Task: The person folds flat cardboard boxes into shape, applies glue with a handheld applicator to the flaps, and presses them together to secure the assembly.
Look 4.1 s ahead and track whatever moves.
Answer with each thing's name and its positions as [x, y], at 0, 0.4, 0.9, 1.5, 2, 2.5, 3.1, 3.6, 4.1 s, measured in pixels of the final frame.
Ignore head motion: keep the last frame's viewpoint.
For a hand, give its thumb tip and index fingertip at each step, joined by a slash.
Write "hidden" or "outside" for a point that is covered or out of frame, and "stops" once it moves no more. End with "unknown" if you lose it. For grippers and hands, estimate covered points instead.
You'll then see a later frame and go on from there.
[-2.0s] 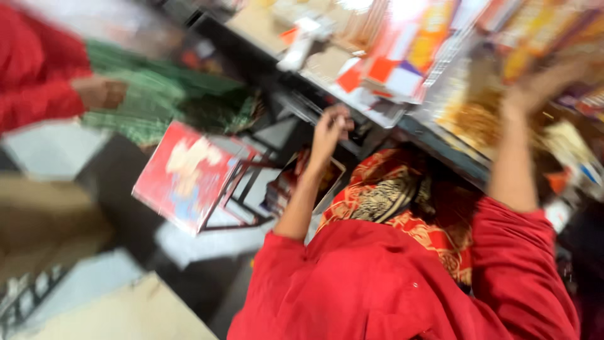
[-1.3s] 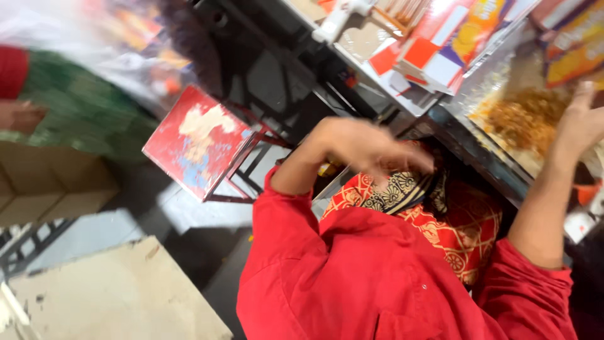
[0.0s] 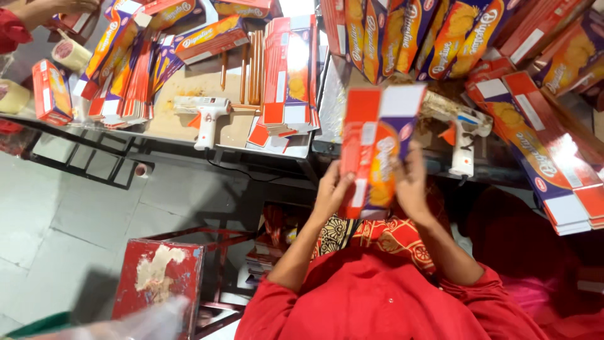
orange and purple Digestive carton: [380, 149] [391, 158] [376, 203] [357, 234] [400, 194] [377, 184] [401, 186] [372, 172] [370, 164]
left hand: [351, 174]/[351, 162] [359, 167]/[359, 155] [364, 193]/[366, 190] [372, 254]/[366, 221] [393, 220]/[371, 185] [373, 208]/[363, 176] [400, 218]/[384, 183] [385, 188]/[360, 166] [384, 178]/[360, 154]
right hand: [390, 154]/[400, 134] [438, 149]/[445, 130] [422, 218]/[412, 212] [402, 245]/[389, 234] [399, 208]/[419, 170] [395, 203]/[403, 169] [406, 189]/[421, 164] [475, 146]/[445, 143] [438, 130]/[432, 120]

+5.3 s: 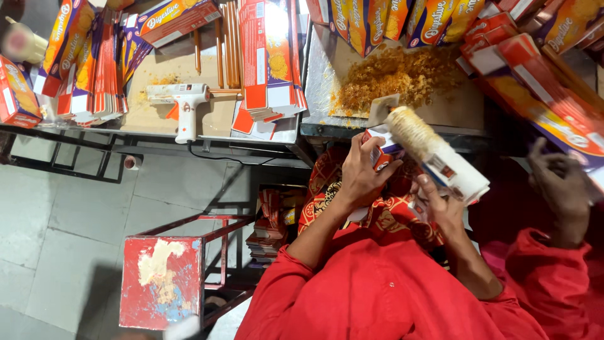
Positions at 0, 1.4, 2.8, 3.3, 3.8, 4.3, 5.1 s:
white hot glue gun marked 2: [439, 162] [480, 84] stops
orange and purple Digestive carton: [382, 149] [385, 159] [545, 48] hidden hidden hidden hidden
orange and purple Digestive carton: hidden hidden hidden [522, 22] [522, 22] [516, 9] outside
orange and purple Digestive carton: hidden hidden hidden hidden [528, 45] [567, 19] outside
left hand: [399, 163]/[379, 138] [389, 163]/[382, 148] [375, 173]/[376, 160] [380, 177]/[381, 164] [411, 167]/[414, 153] [490, 34]/[490, 38] outside
right hand: [424, 176]/[422, 173] [394, 165]/[399, 144] [563, 68]/[559, 40] [514, 83]/[529, 60] [520, 66]/[551, 20] unknown

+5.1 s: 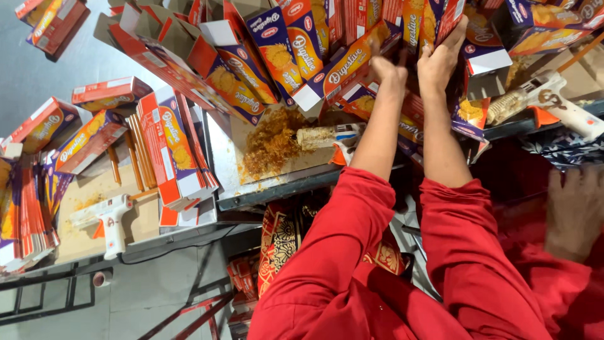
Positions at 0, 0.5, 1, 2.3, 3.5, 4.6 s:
white hot glue gun marked 2: [335, 138] [335, 138] [335, 138] [335, 138] [350, 161] [346, 164]
amber glue stick: hidden hidden hidden hidden [405, 180] [417, 192]
orange and purple Digestive carton: [351, 64] [350, 63] [387, 23] [369, 26] hidden hidden
orange and purple Digestive carton: [436, 21] [435, 21] [440, 25] [404, 27] hidden hidden
left hand: [366, 40]/[376, 41] [373, 42]/[370, 64] [400, 42]/[372, 25] [359, 215]/[361, 205] [366, 209]/[364, 208] [350, 216]/[349, 215]
right hand: [428, 45]/[469, 14] [428, 50]/[468, 21] [429, 43]/[468, 16] [428, 52]/[430, 51] [422, 204]/[418, 186] [406, 186]/[399, 173]

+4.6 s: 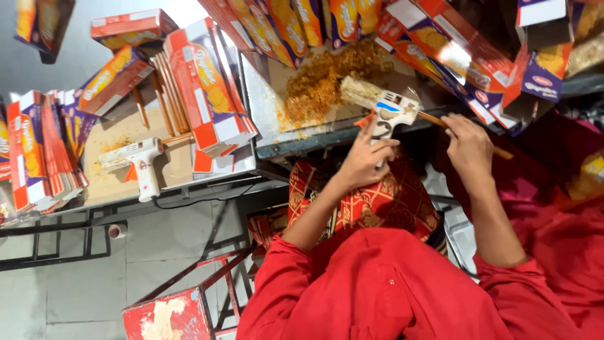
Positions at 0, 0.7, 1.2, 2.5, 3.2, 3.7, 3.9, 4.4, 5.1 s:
orange and purple Digestive carton: [208, 87] [208, 87] [195, 79] [332, 164] [342, 172] [353, 211] [362, 214] [353, 159] [332, 165]
amber glue stick: [462, 134] [445, 104] stops
left hand: [387, 161]/[387, 158] [232, 107]/[207, 103] [210, 106]/[180, 110] [303, 185]/[302, 173] [312, 194]/[311, 184] [336, 246]/[350, 193] [351, 257]/[356, 190] [349, 178]/[318, 142] [347, 187]/[320, 160]
right hand: [449, 130]/[444, 116] [325, 137]/[316, 125] [324, 157]/[315, 145] [372, 154]/[361, 146] [375, 186]/[358, 166] [388, 211]/[379, 206] [395, 216]/[381, 212] [377, 144]/[390, 111] [360, 178]/[365, 142]

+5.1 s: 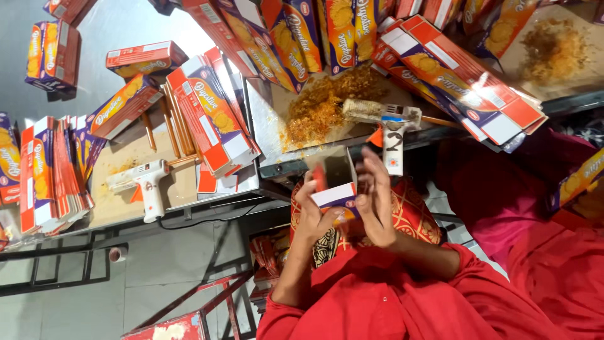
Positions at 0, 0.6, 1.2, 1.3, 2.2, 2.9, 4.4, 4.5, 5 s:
white hot glue gun marked 2: [387, 120] [387, 120] [386, 120] [383, 121] [371, 178] [380, 162] [314, 148] stops
orange and purple Digestive carton: [333, 184] [351, 191] [305, 176] [308, 174] [322, 180] [315, 175] [387, 170] [453, 143] [436, 104]
amber glue stick: [440, 121] [440, 121] [440, 136] [438, 135] [473, 225] [471, 194] [371, 124] stops
left hand: [348, 206]/[321, 180] [367, 217]/[339, 186] [326, 184]/[292, 173] [327, 183]/[294, 171] [341, 190]/[316, 175] [330, 186]/[301, 171] [293, 189]/[279, 170] [257, 139]/[234, 127] [205, 121]/[184, 123]
right hand: [361, 197]/[364, 163] [358, 181]/[370, 154] [409, 131]/[380, 132] [399, 117]/[372, 119] [366, 202]/[363, 187] [376, 171]/[372, 165] [384, 212]/[367, 164] [397, 208]/[378, 163] [392, 169]/[390, 139]

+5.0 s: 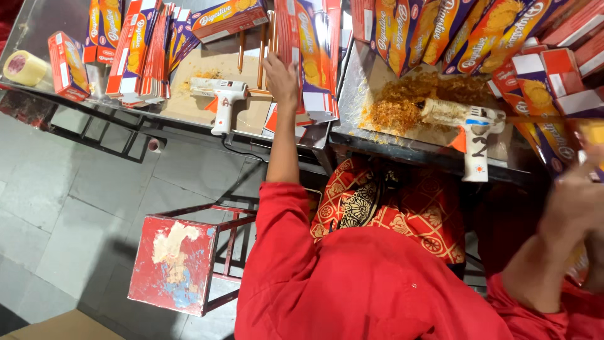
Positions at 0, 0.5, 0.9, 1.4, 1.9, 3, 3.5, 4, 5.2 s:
white hot glue gun marked 2: [470, 123] [470, 123] [470, 123] [470, 123] [470, 123] [470, 123] [470, 123] [536, 109] [498, 165]
orange and purple Digestive carton: [307, 57] [388, 136] [408, 152] [385, 174] [366, 226] [413, 174] [376, 158] [379, 155] [394, 157]
amber glue stick: [540, 120] [540, 120] [540, 120] [540, 120] [540, 120] [540, 120] [540, 120] outside [600, 206]
left hand: [298, 64]/[278, 57] [347, 172]/[347, 157] [370, 171]/[372, 160] [352, 168]/[355, 164] [379, 250]/[376, 213] [415, 201]/[400, 162] [386, 172]/[362, 148] [386, 171]/[363, 146] [399, 176]/[380, 151]
right hand: [490, 180]/[509, 149] [442, 113]/[457, 85] [475, 120]/[484, 108] [441, 177]/[431, 170] [427, 220]/[398, 221] [423, 169]/[436, 155] [481, 170]/[471, 169] [479, 122]/[452, 117] [466, 199]/[462, 181]

